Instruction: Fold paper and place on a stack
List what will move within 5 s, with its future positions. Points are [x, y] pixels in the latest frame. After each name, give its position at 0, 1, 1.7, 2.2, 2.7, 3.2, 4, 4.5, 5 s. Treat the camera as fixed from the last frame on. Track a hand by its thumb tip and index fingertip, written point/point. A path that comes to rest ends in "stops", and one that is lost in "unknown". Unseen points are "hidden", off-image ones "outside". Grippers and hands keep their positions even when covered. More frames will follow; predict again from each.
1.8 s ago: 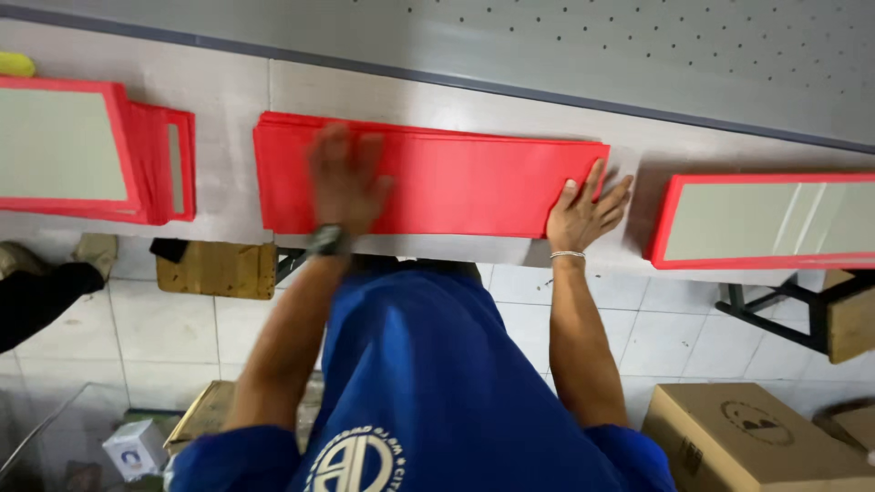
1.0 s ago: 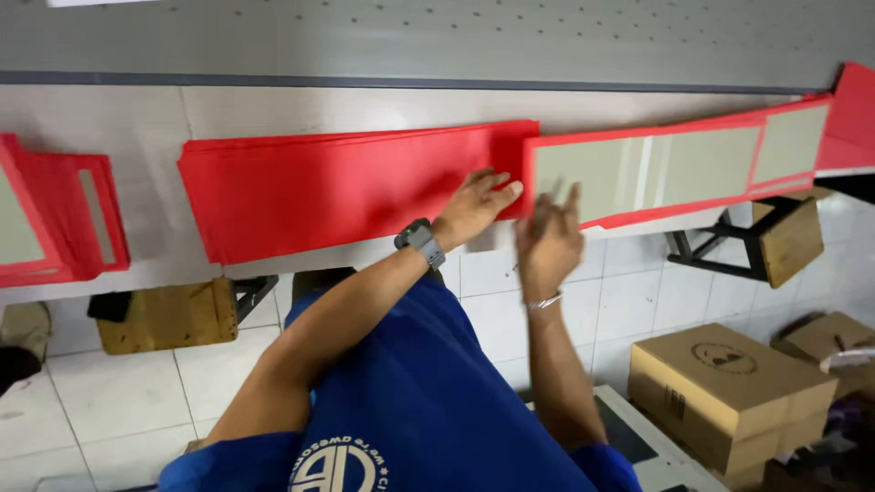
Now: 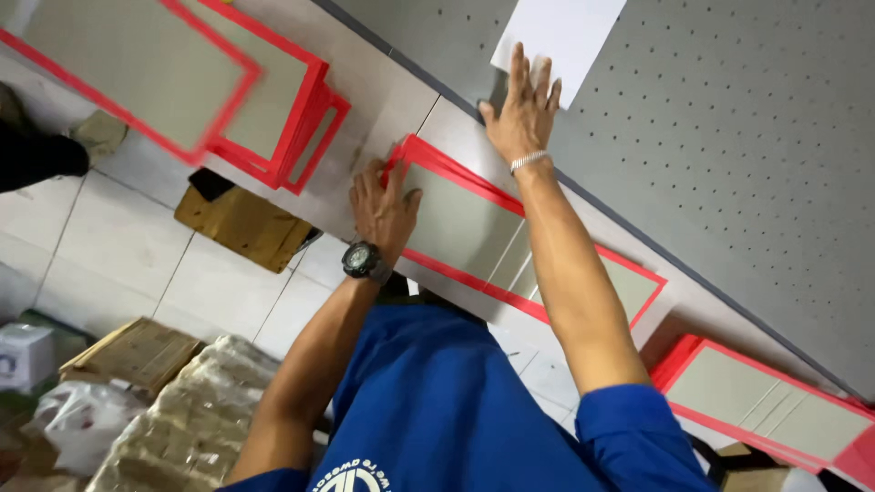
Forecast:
red-edged grey cover board: [517, 251] [465, 276] hidden hidden hidden hidden hidden hidden hidden
red paper sheet with white back: [561, 34] [660, 318] [555, 292] [541, 276] [518, 260] stops
red-edged grey cover board: [766, 406] [766, 406] [766, 406] [766, 406] [766, 406] [766, 406] [766, 406] [775, 410] [571, 285]
left hand: [418, 198]/[403, 168] [465, 190]/[442, 173] [410, 190]/[412, 166] [417, 187]/[418, 168] [399, 188]/[401, 164] [414, 186]/[420, 161] [452, 212]/[441, 171] [629, 328]/[640, 296] [456, 196]/[442, 214]
right hand: [482, 109]/[523, 51] outside/[866, 490] [708, 362]/[716, 347] [678, 341]/[691, 334] [644, 298]/[656, 291] [631, 298]/[645, 291] [622, 294]/[658, 292] [651, 373]/[679, 377] [559, 272]/[593, 257]

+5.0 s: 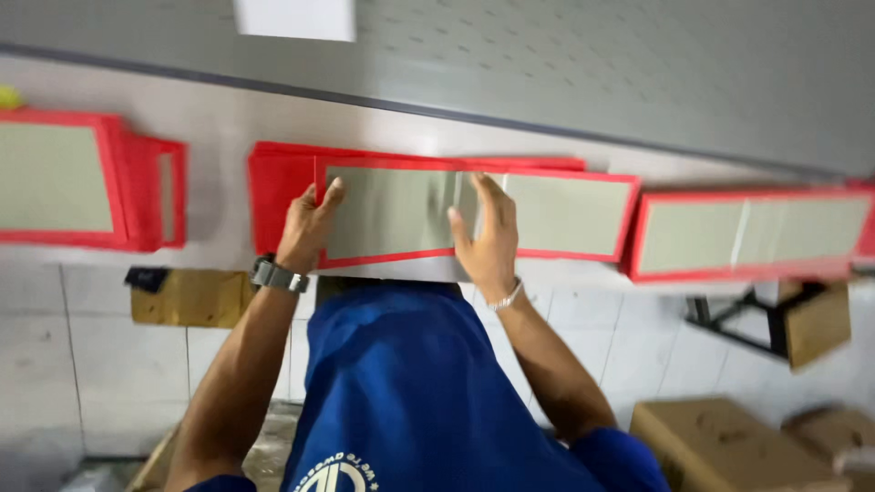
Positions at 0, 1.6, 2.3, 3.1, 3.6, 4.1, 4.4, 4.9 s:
red paper sheet with white back: [295, 18] [478, 226] [444, 221] [419, 203] stops
red-edged grey cover board: [759, 232] [759, 232] [759, 232] [759, 232] [759, 232] [759, 232] [759, 232] [678, 242]
left hand: [339, 183]/[338, 206] [288, 198]/[278, 181] [280, 197]/[270, 172] [269, 200]/[259, 176] [445, 198]/[434, 160] [410, 212]/[397, 178] [327, 207]/[275, 169] [564, 237]/[555, 214]
right hand: [452, 207]/[473, 177] [703, 195]/[712, 184] [627, 210]/[629, 190] [575, 183]/[576, 173] [554, 187]/[573, 169] [555, 193]/[579, 172] [592, 214]/[639, 207] [568, 265]/[580, 249]

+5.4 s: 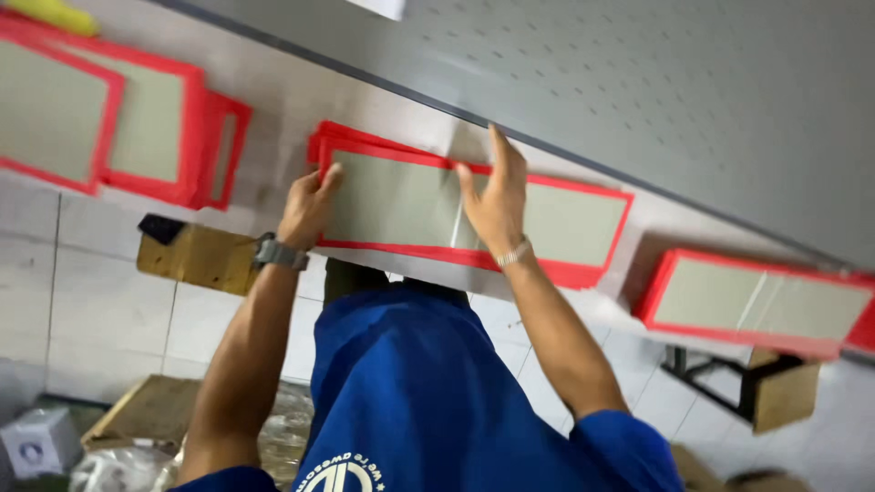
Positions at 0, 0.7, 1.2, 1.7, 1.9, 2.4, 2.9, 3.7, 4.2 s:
red paper sheet with white back: [379, 7] outside [630, 193] [541, 265] [495, 258] [488, 239] [474, 220] [482, 215] [467, 221]
left hand: [337, 173]/[341, 181] [365, 152]/[353, 131] [421, 112]/[394, 93] [341, 179]/[327, 170] [324, 174]/[324, 157] [326, 169]/[326, 149] [316, 172]/[322, 154] [316, 179]/[314, 155] [556, 261]/[580, 225]
right hand: [461, 163]/[493, 127] [401, 63]/outside unknown

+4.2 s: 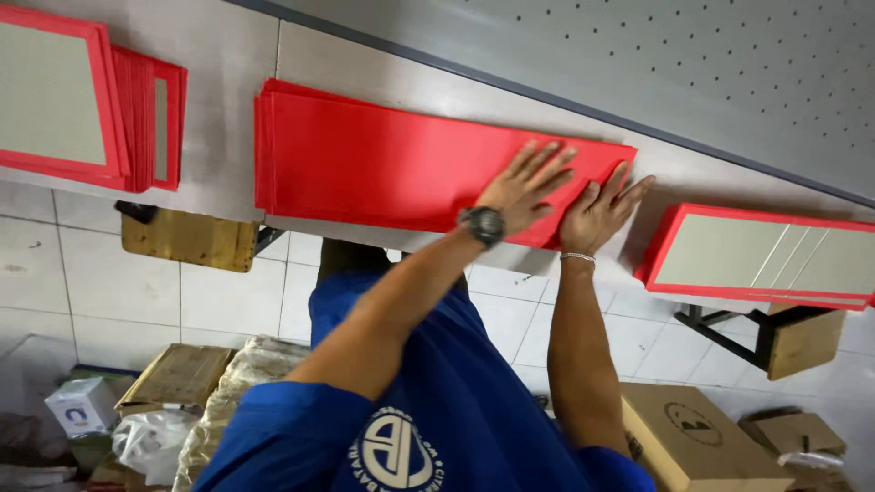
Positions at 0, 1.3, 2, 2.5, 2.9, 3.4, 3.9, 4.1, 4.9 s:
red-edged grey cover board: [782, 257] [670, 239] [458, 168] [458, 167] [460, 169] [446, 173] [435, 171] stops
left hand: [554, 213]/[579, 170] [571, 177]/[561, 177] [347, 119]/[327, 84] [397, 155]/[384, 123] [339, 116]/[290, 64] [354, 114]/[307, 74] [414, 156]/[400, 112] [324, 77]/[296, 29] outside
right hand: [594, 180]/[627, 161] [536, 233]/[558, 217] [504, 169]/[541, 149] [414, 201]/[461, 161] [607, 162]/[657, 158] [527, 165]/[588, 132] [458, 178]/[454, 157] [461, 177]/[457, 165] [449, 182]/[467, 160]

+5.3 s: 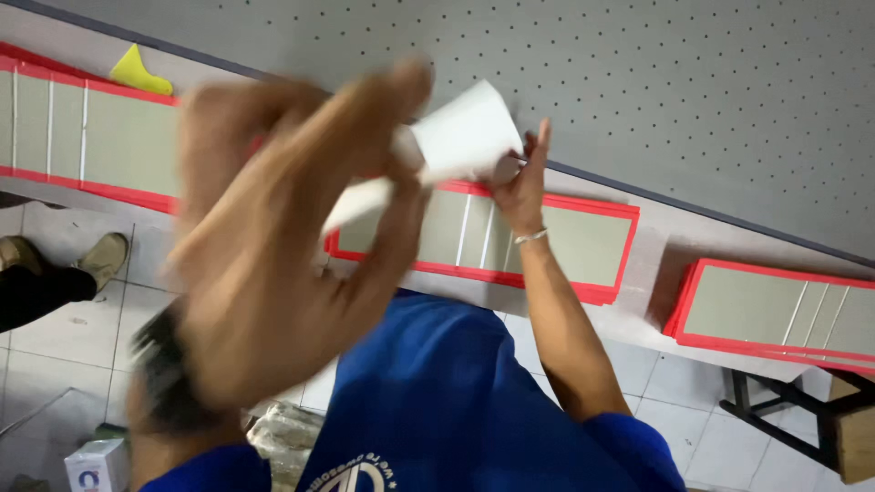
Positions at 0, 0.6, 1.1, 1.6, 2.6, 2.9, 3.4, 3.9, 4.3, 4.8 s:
red paper sheet with white back: [444, 144] [472, 233] [499, 252] [493, 242] [469, 234] [470, 235] [470, 237] [486, 234] [478, 229] [478, 229]
left hand: [392, 144]/[400, 78] [267, 141]/[233, 124] [339, 199]/[342, 187] [340, 192]/[344, 182] [339, 194]/[340, 181] [339, 191]/[341, 179] [333, 193]/[335, 181] [357, 201]/[346, 189] [576, 256]/[580, 225] [401, 213]/[377, 177]
right hand: [475, 173]/[548, 124] [697, 282]/[739, 247] [664, 269]/[698, 265] [664, 249]/[676, 248] [627, 228]/[653, 241] [625, 228]/[649, 243] [623, 229]/[648, 244] [622, 231]/[676, 223] [559, 228]/[588, 206] [554, 227]/[589, 205]

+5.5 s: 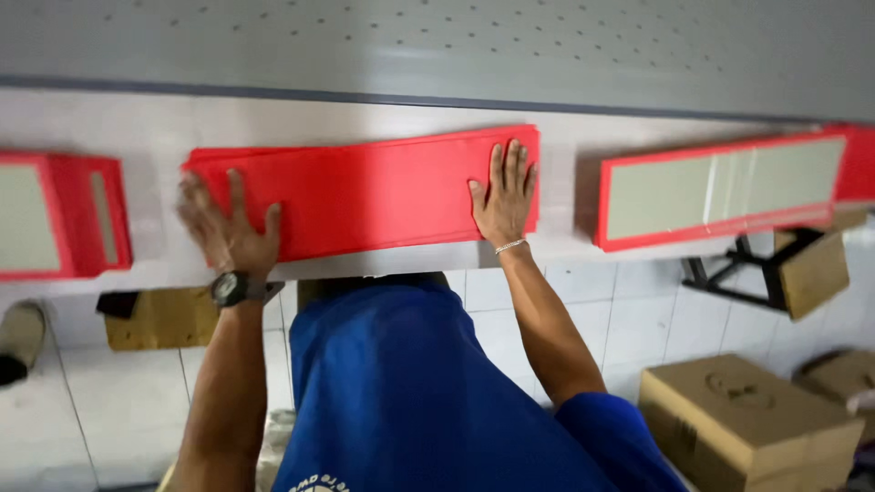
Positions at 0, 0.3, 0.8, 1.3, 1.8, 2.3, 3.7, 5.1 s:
red-edged grey cover board: [727, 187] [727, 187] [719, 185] [528, 181] [391, 190] [386, 189] [391, 198] [382, 202]
left hand: [276, 201]/[232, 165] [377, 167]/[360, 136] [565, 218]/[569, 201] [375, 161]/[381, 164] [229, 183]/[187, 156] [322, 185]/[295, 144] [374, 142]/[353, 116] [309, 222]/[269, 197]
right hand: [469, 179]/[496, 144] [572, 202]/[628, 194] [589, 220]/[617, 213] [400, 246]/[424, 215] [408, 187]/[433, 152] [403, 183]/[431, 147] [524, 161]/[552, 142] [405, 208]/[422, 175]

